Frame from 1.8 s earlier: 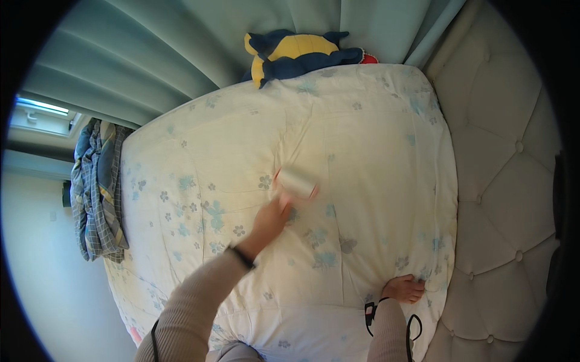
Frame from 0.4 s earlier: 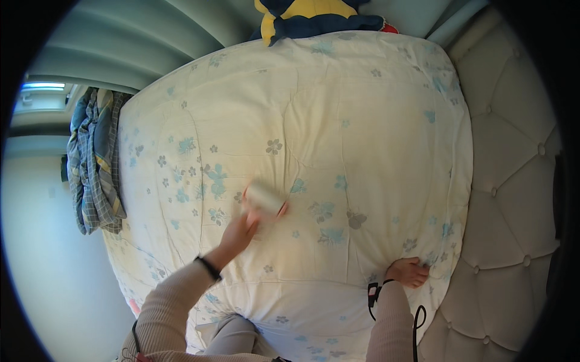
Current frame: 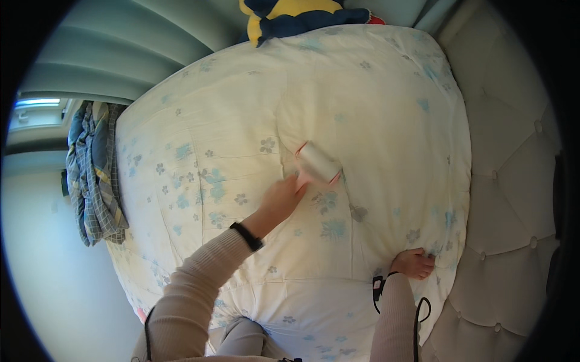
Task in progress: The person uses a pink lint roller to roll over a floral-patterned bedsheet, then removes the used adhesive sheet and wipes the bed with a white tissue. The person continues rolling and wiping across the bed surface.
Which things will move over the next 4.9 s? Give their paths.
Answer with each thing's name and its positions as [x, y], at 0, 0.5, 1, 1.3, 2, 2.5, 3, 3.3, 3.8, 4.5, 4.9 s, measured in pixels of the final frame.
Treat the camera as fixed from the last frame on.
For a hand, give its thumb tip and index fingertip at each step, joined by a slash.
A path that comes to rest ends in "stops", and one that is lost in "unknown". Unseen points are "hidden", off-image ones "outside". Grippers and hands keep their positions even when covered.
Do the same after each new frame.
pink lint roller: [315, 167] [308, 168] [313, 148] [279, 249] [310, 170] [321, 165] [328, 154] [279, 258] [380, 173] [310, 205] [282, 258]
left hand: [300, 194]/[288, 195] [301, 189]/[292, 192] [307, 178]/[296, 188] [281, 261]/[274, 259] [302, 200]/[291, 207] [308, 197]/[299, 201] [318, 183]/[307, 187] [275, 276]/[267, 276] [366, 199]/[354, 200] [306, 239]/[297, 236] [274, 271]/[268, 268]

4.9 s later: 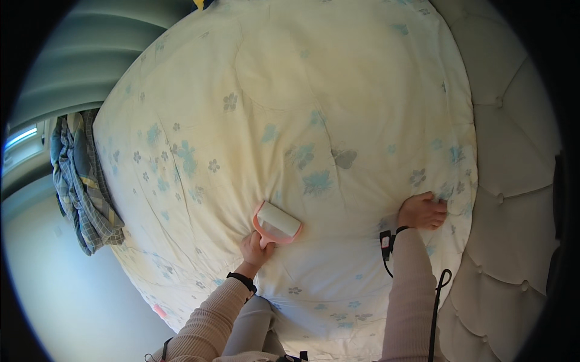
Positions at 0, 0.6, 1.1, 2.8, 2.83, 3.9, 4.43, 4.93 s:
pink lint roller: [276, 224] [286, 210] [292, 202] [234, 272] [232, 276] [295, 209] [287, 215] [284, 229]
left hand: [271, 239]/[264, 237] [276, 229]/[269, 230] [281, 223]/[274, 220] [234, 279]/[229, 280] [230, 289]/[224, 291] [281, 224]/[269, 221] [275, 231]/[265, 227] [273, 240]/[265, 236]
right hand: [432, 195]/[442, 201] [443, 184]/[450, 195] [347, 259]/[364, 257] [330, 269]/[346, 275] stops

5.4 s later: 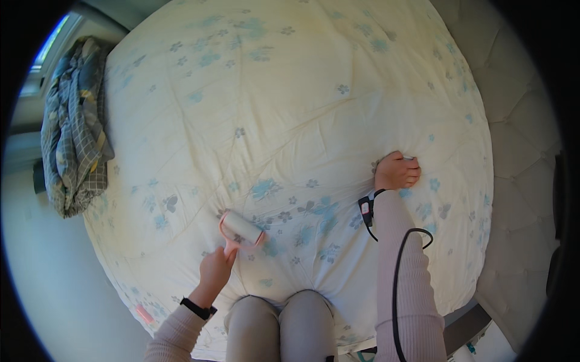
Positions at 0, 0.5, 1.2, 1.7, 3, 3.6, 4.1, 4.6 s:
pink lint roller: [241, 231] [246, 226] [355, 146] [361, 167] [366, 173] [363, 176] [353, 143] [343, 115]
crumpled white paper wad: [408, 157] hidden hidden [291, 243] [269, 237] [263, 238] [261, 239] [257, 238]
left hand: [236, 251]/[224, 258] [253, 249]/[266, 254] [296, 238]/[300, 247] [298, 234]/[302, 243] [276, 228]/[277, 230] [270, 230]/[271, 232] [267, 230]/[268, 232] [262, 230]/[261, 229]
right hand: [401, 157]/[416, 159] [266, 262]/[267, 259] [375, 163]/[375, 156] [375, 166]/[375, 158] [373, 194]/[380, 188] [371, 195]/[379, 189] [363, 159]/[372, 159] [353, 129]/[362, 133]

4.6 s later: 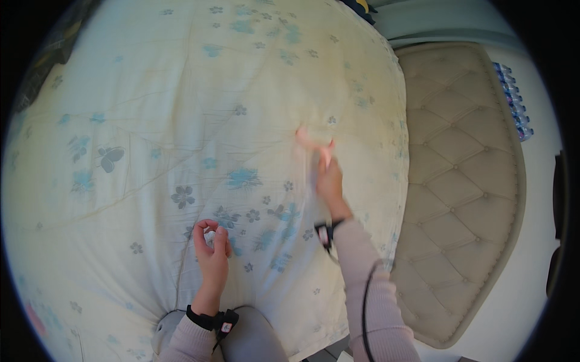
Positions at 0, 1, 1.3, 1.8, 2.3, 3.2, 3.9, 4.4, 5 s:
pink lint roller: [315, 140] [320, 136] [314, 190] [314, 189] [316, 179] [315, 212] [319, 128] [319, 126] [314, 127]
left hand: [219, 227]/[215, 226] [219, 226]/[215, 226] [219, 225]/[216, 226] [217, 225]/[214, 226] [219, 225]/[216, 226] [213, 221]/[218, 224] [211, 225]/[221, 236] stops
right hand: [322, 154]/[324, 161] [324, 159]/[325, 163] [318, 204]/[321, 205] [320, 203]/[321, 202] [323, 192]/[325, 194] [320, 226]/[323, 225] [322, 146]/[322, 155] [324, 148]/[327, 157] [316, 142]/[315, 146]

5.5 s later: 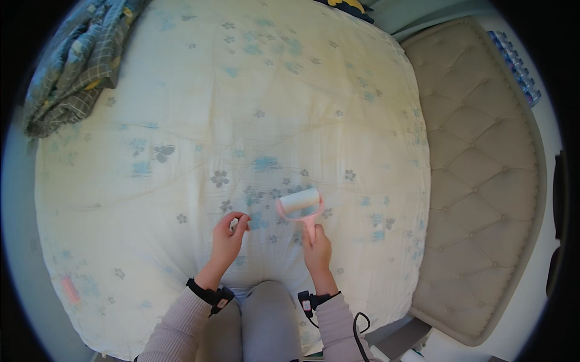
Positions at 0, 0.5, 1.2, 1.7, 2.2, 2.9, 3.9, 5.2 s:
pink lint roller: [301, 205] [248, 221] [248, 227] [252, 230] [248, 235] [242, 243] stops
crumpled white paper wad: [235, 224] [212, 229] [211, 238] [214, 239] [222, 236] [228, 239] [228, 242] [229, 244]
left hand: [247, 218]/[247, 216] [234, 237]/[224, 219] [230, 239]/[224, 229] [229, 233]/[231, 233] [238, 235]/[233, 235] [245, 244]/[234, 240] [247, 246]/[238, 242] [245, 252]/[234, 243]
right hand: [302, 229]/[310, 233] [259, 250]/[270, 247] [260, 254]/[268, 249] [257, 257]/[265, 252] [252, 244]/[247, 234] [254, 239]/[249, 230] [257, 236]/[250, 231] [256, 241]/[254, 237]

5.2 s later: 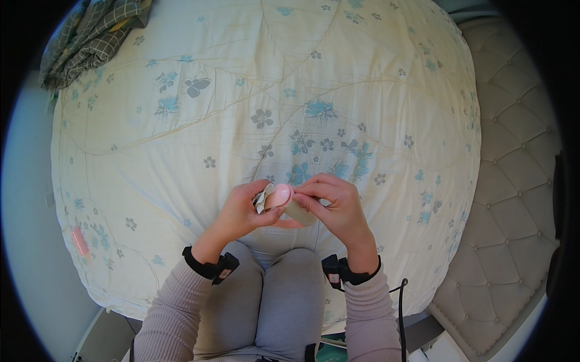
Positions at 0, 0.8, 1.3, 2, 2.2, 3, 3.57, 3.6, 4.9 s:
pink lint roller: [285, 202] [286, 207] [288, 210] [287, 205] [287, 205] [294, 201] [290, 193] [290, 193] [275, 160]
crumpled white paper wad: [264, 197] [264, 199] [266, 200] [268, 202] [266, 200] [259, 190] [265, 185] [265, 185] [230, 170]
peeled white adhesive sheet: hidden hidden hidden hidden [300, 198] [316, 198] [311, 192] [311, 192] [353, 153]
left hand: [282, 210]/[271, 197] [281, 212]/[276, 197] [281, 215]/[276, 200] [286, 215]/[278, 199] [287, 215]/[280, 197] [284, 202]/[282, 181] [287, 194]/[280, 188] [287, 194]/[280, 189] [247, 160]/[246, 147]
right hand: [300, 197]/[299, 191] [299, 198]/[300, 195] [303, 201]/[300, 196] [302, 203]/[298, 194] [305, 197]/[300, 191] [332, 189]/[332, 175] [307, 199]/[310, 185] [306, 198]/[309, 185] [316, 161]/[339, 145]

